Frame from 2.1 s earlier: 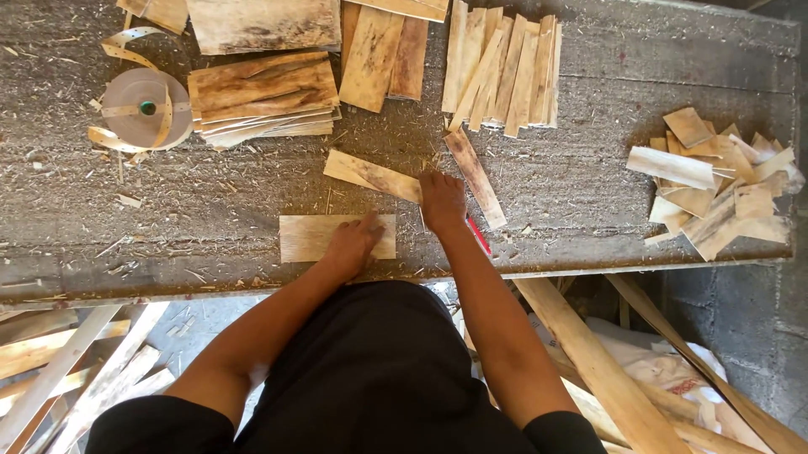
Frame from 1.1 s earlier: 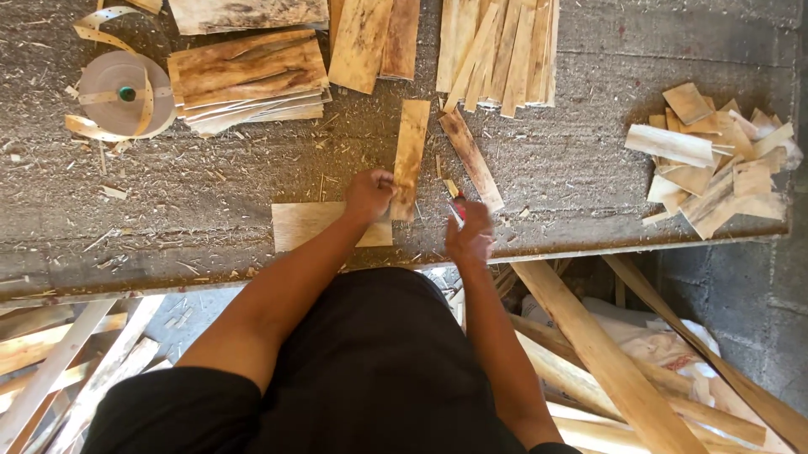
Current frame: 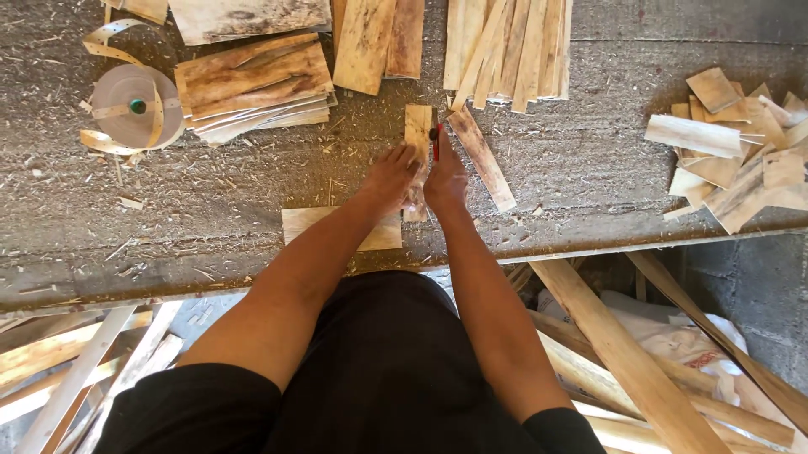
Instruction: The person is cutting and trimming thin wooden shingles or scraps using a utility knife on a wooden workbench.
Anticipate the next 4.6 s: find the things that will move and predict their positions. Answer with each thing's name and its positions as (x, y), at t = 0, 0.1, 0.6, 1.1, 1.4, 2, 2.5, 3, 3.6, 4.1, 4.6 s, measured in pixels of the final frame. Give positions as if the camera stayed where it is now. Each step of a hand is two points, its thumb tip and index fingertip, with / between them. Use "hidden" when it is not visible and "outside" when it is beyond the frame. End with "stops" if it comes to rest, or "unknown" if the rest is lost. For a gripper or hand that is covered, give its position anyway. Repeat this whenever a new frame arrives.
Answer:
red utility knife: (438, 144) (437, 138) (433, 133) (432, 131) (430, 128) (428, 139) (425, 166) (439, 161) (431, 145) (428, 153) (429, 165)
right hand: (438, 163)/(448, 125) (435, 165)/(445, 123) (429, 162)/(440, 120) (428, 163)/(440, 121) (433, 164)/(438, 120) (431, 176)/(433, 135) (429, 199)/(433, 159) (444, 179)/(445, 147) (436, 165)/(442, 132) (433, 177)/(436, 145) (437, 186)/(436, 154)

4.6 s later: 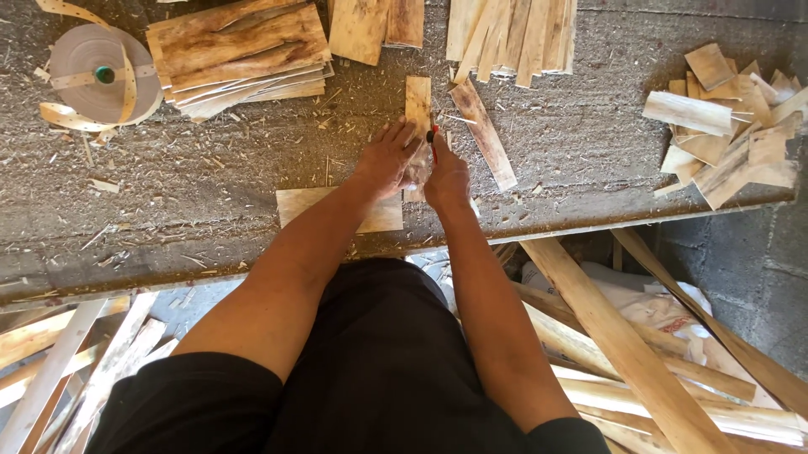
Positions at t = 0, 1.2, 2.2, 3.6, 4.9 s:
wooden strip with dark blotches: (417, 139) (418, 136) (419, 137) (552, 27) (526, 34)
narrow reddish-tan wooden strip: (484, 135) (484, 135) (484, 135) (484, 135) (417, 147)
red utility knife: (434, 144) (437, 142) (449, 230) (463, 201) (466, 191)
left hand: (413, 183)/(422, 134) (414, 183)/(423, 135) (416, 187)/(424, 135) (357, 240)/(350, 185) (412, 184)/(412, 174)
right hand: (439, 165)/(439, 131) (440, 165)/(445, 129) (451, 243)/(451, 220) (541, 94)/(551, 89) (439, 192)/(443, 182)

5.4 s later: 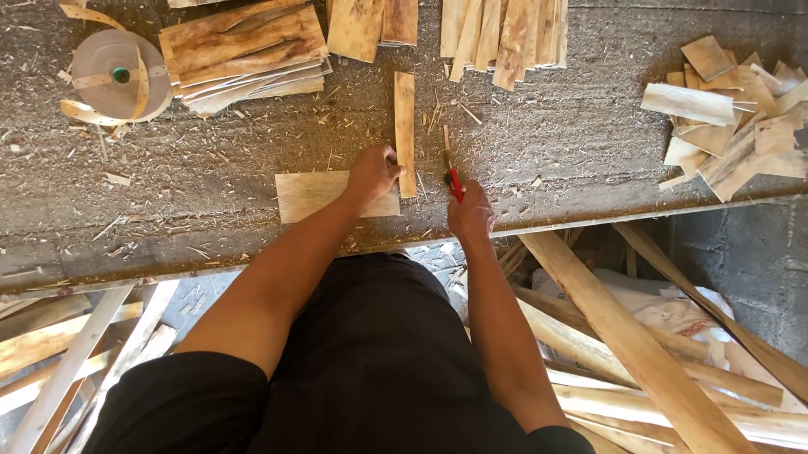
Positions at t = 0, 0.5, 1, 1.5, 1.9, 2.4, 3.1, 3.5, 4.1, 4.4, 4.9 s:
red utility knife: (454, 182) (439, 155) (414, 112) (411, 108) (410, 107) (409, 111) (412, 134) (415, 132) (415, 104) stops
left hand: (406, 169)/(396, 166) (398, 185)/(402, 119) stops
right hand: (453, 200)/(464, 183) (439, 174)/(446, 144) (416, 133)/(421, 97) (413, 129)/(420, 94) (408, 120)/(415, 91) (415, 130)/(415, 99) (412, 152)/(415, 119) (422, 155)/(418, 117) (420, 127)/(422, 88) stops

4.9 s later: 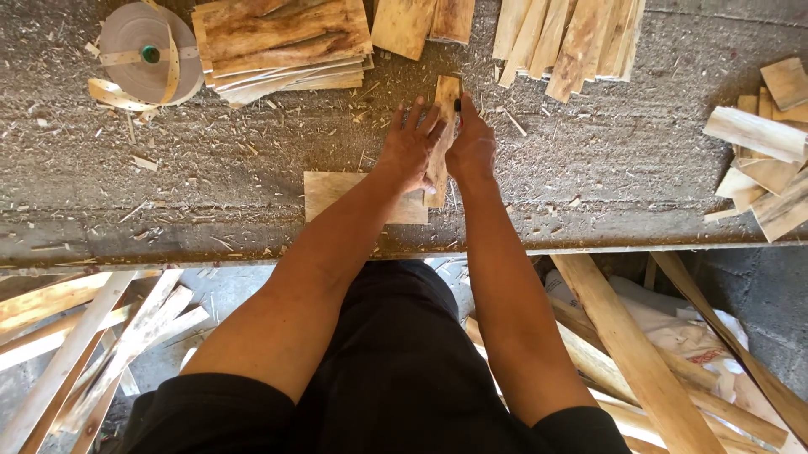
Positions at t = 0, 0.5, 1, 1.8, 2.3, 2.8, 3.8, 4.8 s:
red utility knife: (458, 112) (458, 124) (458, 136) (458, 154) (459, 170) (458, 191) (478, 184) (463, 103)
right hand: (463, 130)/(469, 91) (460, 147)/(467, 105) (458, 159)/(460, 119) (458, 186)/(464, 141) (456, 204)/(463, 158) (460, 214)/(463, 173) (476, 194)/(484, 161) (470, 122)/(474, 80)

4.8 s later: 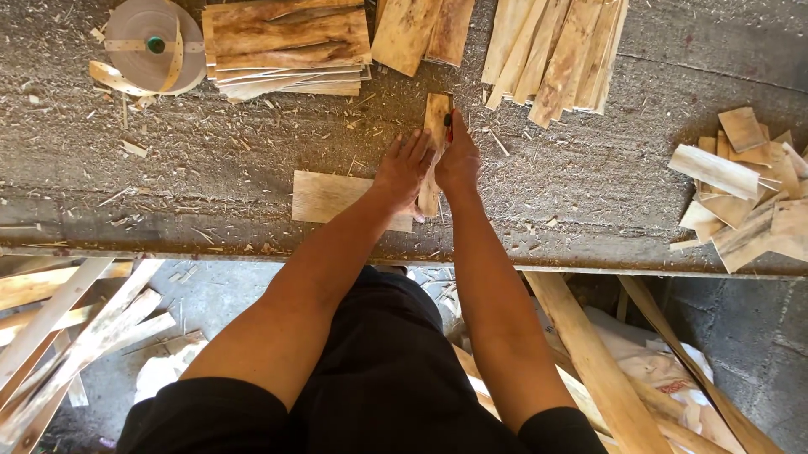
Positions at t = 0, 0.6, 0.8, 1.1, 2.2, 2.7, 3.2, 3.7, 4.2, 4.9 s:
red utility knife: (449, 127) (450, 140) (446, 161) (446, 190) (500, 230) (500, 230) (500, 230) (500, 230) (500, 230) (503, 217)
left hand: (420, 223)/(434, 145) (419, 224)/(434, 145) (419, 225)/(433, 146) (418, 219)/(432, 148) (367, 236)/(350, 182) (341, 253)/(322, 197) (339, 250)/(321, 190) (332, 244)/(318, 187) stops
right hand: (455, 147)/(460, 109) (454, 166)/(455, 124) (447, 180)/(449, 144) (443, 211)/(444, 175) (470, 195)/(477, 190) (457, 155)/(479, 128) (463, 178)/(460, 163) (463, 155)/(469, 133) (450, 151)/(454, 123) (484, 169)/(484, 130)

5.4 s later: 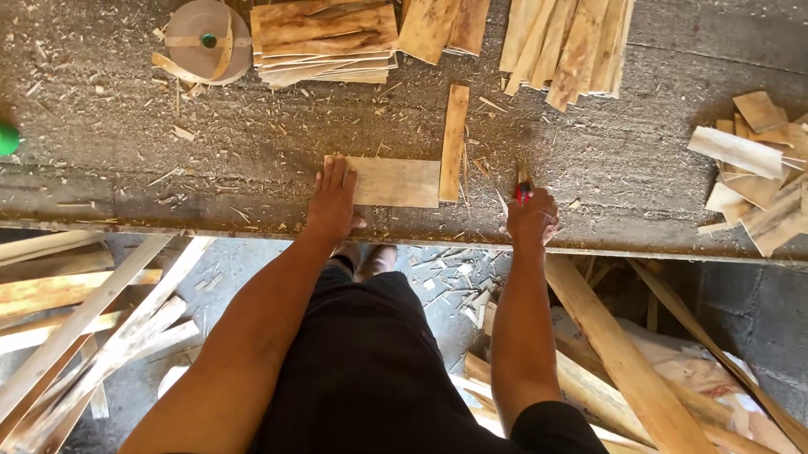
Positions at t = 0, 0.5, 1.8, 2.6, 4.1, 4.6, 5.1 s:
red utility knife: (524, 193) (557, 194) stops
right hand: (517, 200)/(537, 196) (510, 130)/(505, 124) (463, 176)/(501, 153) (467, 152)/(474, 134) (509, 195)/(521, 199) (504, 196)/(518, 203) (535, 253)/(523, 264)

